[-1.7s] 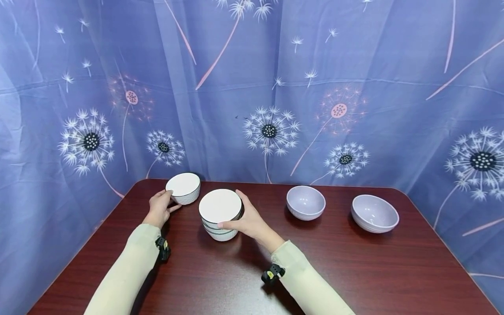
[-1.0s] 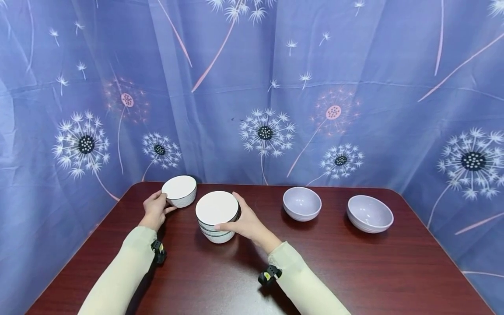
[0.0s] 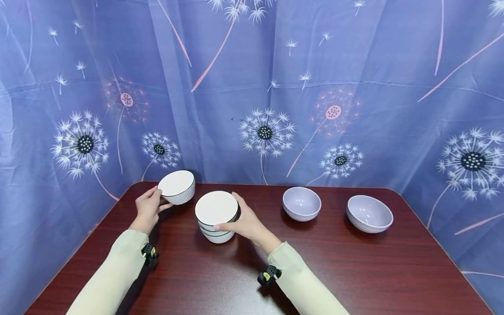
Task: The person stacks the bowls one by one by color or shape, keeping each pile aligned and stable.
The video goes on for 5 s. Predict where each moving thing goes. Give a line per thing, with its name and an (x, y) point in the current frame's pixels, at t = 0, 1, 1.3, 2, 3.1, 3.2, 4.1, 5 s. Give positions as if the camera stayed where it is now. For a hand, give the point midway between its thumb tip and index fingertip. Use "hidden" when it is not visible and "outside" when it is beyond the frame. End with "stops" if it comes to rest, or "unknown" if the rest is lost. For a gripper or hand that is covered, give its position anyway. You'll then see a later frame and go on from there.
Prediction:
white bowl with dark rim: (177, 187) (194, 177) (199, 179) (211, 188) (218, 199) (218, 200) (218, 203) (216, 205)
left hand: (162, 188) (177, 176) (183, 176) (195, 183) (202, 190) (202, 190) (202, 192) (199, 196)

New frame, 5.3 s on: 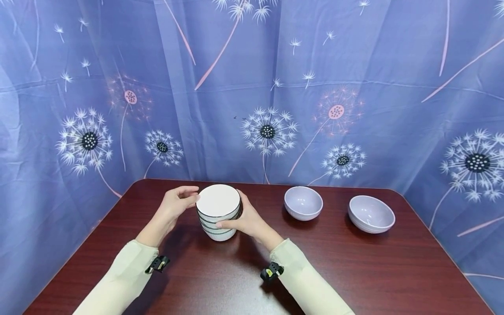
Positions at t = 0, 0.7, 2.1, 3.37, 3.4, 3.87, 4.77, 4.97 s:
left hand: (200, 192) (204, 184) (272, 185) (292, 194) (291, 194) (291, 196) (292, 202) (291, 203)
right hand: (228, 205) (238, 204) (299, 184) (381, 191) (383, 191) (399, 198) (388, 210) (388, 211)

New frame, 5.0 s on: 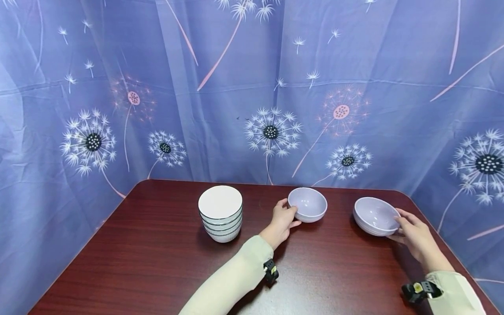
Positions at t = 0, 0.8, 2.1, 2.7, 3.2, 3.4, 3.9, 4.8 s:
lavender bowl: (308, 205) (308, 205) (305, 208) (300, 211) (295, 216) (293, 218) (287, 224) (286, 227)
left hand: (295, 204) (294, 205) (292, 207) (286, 211) (281, 216) (279, 218) (273, 223) (271, 226)

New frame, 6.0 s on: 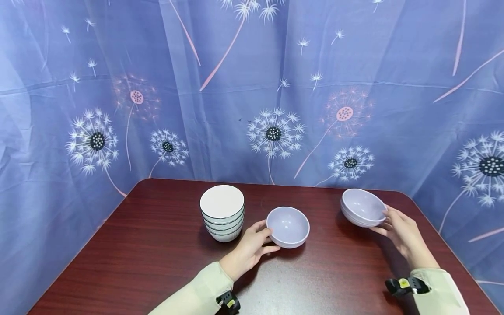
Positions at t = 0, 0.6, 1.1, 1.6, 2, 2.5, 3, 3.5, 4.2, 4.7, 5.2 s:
lavender bowl: (364, 208) (347, 202) (337, 199) (326, 200) (316, 201) (304, 206) (298, 208) (292, 211) (287, 217) (286, 218) hidden
right hand: (384, 209) (367, 201) (356, 195) (346, 196) (337, 197) (324, 199) (318, 200) (311, 201) (305, 205) (305, 205) unknown

